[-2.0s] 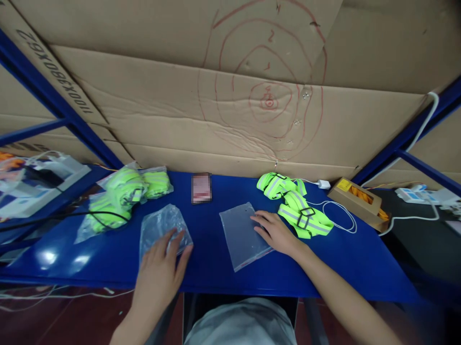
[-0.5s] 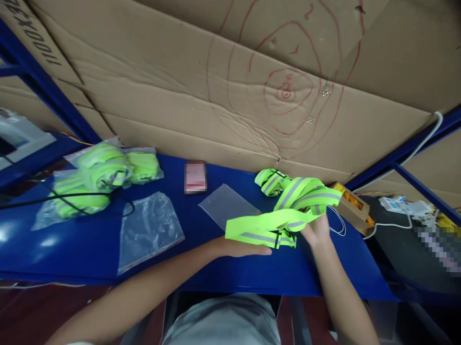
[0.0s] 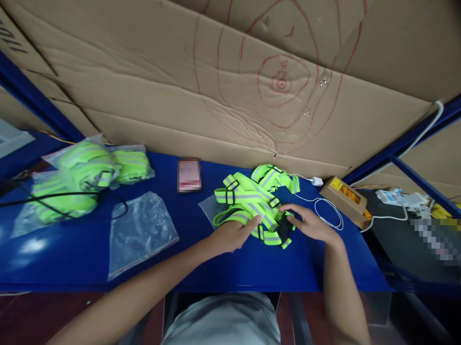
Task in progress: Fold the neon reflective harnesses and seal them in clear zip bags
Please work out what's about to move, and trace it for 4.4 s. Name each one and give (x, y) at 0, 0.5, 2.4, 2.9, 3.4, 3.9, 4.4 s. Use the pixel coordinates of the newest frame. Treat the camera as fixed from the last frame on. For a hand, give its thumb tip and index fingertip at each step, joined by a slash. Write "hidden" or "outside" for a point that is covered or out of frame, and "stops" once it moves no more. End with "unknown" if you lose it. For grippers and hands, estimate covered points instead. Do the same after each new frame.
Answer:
neon reflective harness: (252, 207) (253, 203) (259, 186) (262, 217) (268, 227) (260, 226) (259, 207)
left hand: (260, 217)/(245, 250) (256, 234)/(241, 268) unknown
right hand: (287, 217)/(278, 212) (284, 225)/(281, 204) (446, 163)/(433, 159) (440, 172)/(436, 163) (323, 155)/(317, 160) (275, 187)/(278, 186) (286, 158)/(276, 163)

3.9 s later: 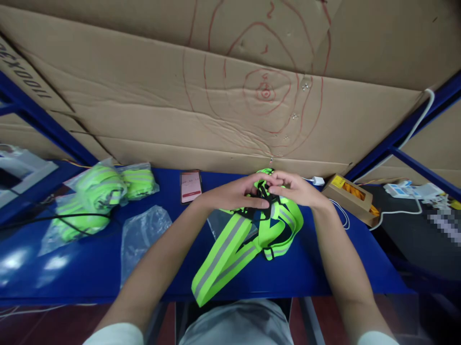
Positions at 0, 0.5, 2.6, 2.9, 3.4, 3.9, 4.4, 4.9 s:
neon reflective harness: (256, 230) (254, 211) (241, 193) (244, 195) (228, 194) (236, 204) (264, 200) (263, 194)
left hand: (270, 206)/(279, 188) (261, 166)/(252, 160) (107, 115)/(132, 127) (146, 121)/(149, 122) (163, 124)/(186, 127) (195, 165)/(223, 181) (266, 180)/(262, 155) (245, 164)/(255, 154)
right hand: (267, 191)/(271, 190) (275, 162)/(269, 168) (350, 172)/(356, 172) (346, 166)/(341, 166) (256, 200)/(256, 192) (224, 220)/(222, 200) (276, 170)/(277, 182) (280, 168)/(282, 168)

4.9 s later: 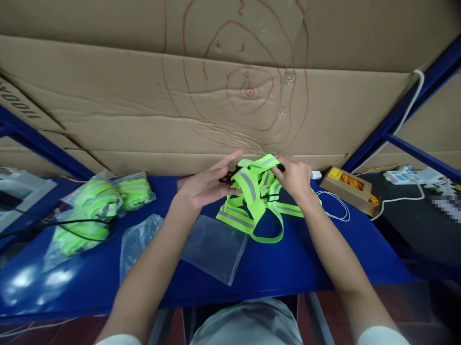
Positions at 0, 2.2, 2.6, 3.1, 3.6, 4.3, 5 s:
neon reflective harness: (256, 194) (248, 199) (253, 198) (251, 198) (249, 192) (236, 193) (253, 179)
left hand: (230, 166)/(243, 155) (177, 140)/(176, 128) (231, 174)/(249, 153) (240, 178)/(257, 159) (254, 200)/(252, 146) (242, 199)/(226, 126) (256, 188)/(256, 189)

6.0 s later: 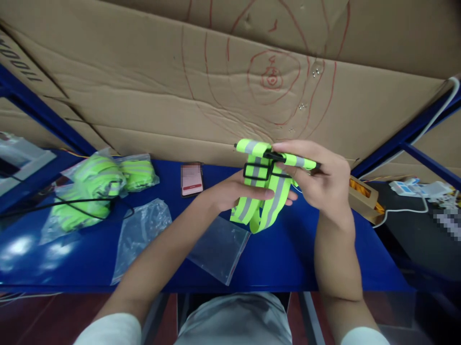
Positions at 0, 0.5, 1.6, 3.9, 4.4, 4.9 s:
neon reflective harness: (265, 180) (258, 182) (257, 181) (258, 169) (283, 160) (283, 159)
left hand: (275, 192)/(290, 183) (270, 169)/(283, 176) (270, 175)/(277, 168) (253, 151)/(257, 152) unknown
right hand: (288, 163)/(275, 150) (278, 187)/(272, 133) (277, 174)/(271, 140) (250, 187)/(256, 140) (272, 156)/(281, 152) (276, 156)/(291, 131)

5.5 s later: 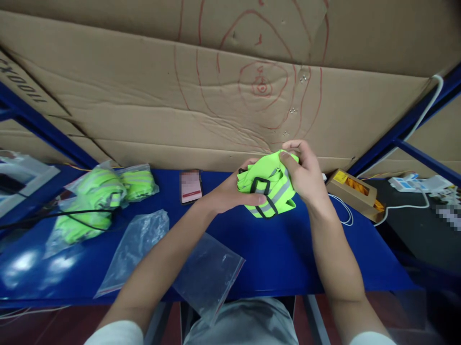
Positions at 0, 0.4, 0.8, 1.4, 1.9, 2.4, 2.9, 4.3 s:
neon reflective harness: (268, 185) (261, 179) (253, 181) (249, 174) (253, 178) (252, 169) (252, 164) (266, 207)
left hand: (268, 200)/(268, 169) (260, 182)/(263, 169) (251, 186)/(252, 159) (234, 157)/(238, 141) (245, 157)/(252, 149) (248, 152)/(240, 148) (237, 147)/(252, 147) (247, 241)/(253, 197)
right hand: (282, 150)/(280, 152) (279, 145)/(281, 168) (280, 157)/(274, 142) (263, 159)/(264, 159) (262, 163)/(264, 151) (275, 158)/(263, 147) (261, 170)/(268, 156) (264, 197)/(267, 189)

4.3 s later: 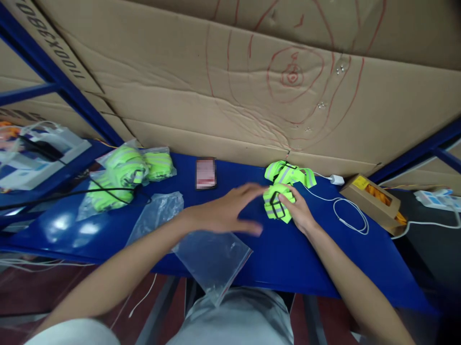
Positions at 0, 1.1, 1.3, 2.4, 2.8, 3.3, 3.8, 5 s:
neon reflective harness: (278, 202) (281, 203) (284, 205) (269, 225) (273, 224) (264, 221) (261, 221) (232, 216)
clear zip bag: (213, 261) (231, 214) (232, 214) (229, 219) (232, 218) (228, 216) stops
left hand: (260, 233)/(269, 190) (254, 241)/(261, 200) (257, 241)/(260, 197) (260, 245)/(263, 202) (264, 241)/(268, 202) (262, 236)/(264, 197) (264, 236)/(267, 196) (267, 230)/(267, 207)
right hand: (278, 193)/(280, 185) (281, 198)/(284, 189) (283, 198)/(285, 189) (263, 220)/(266, 211) (264, 219)/(268, 207) (264, 214)/(260, 208) (261, 216)/(262, 210) (262, 217)/(252, 222)

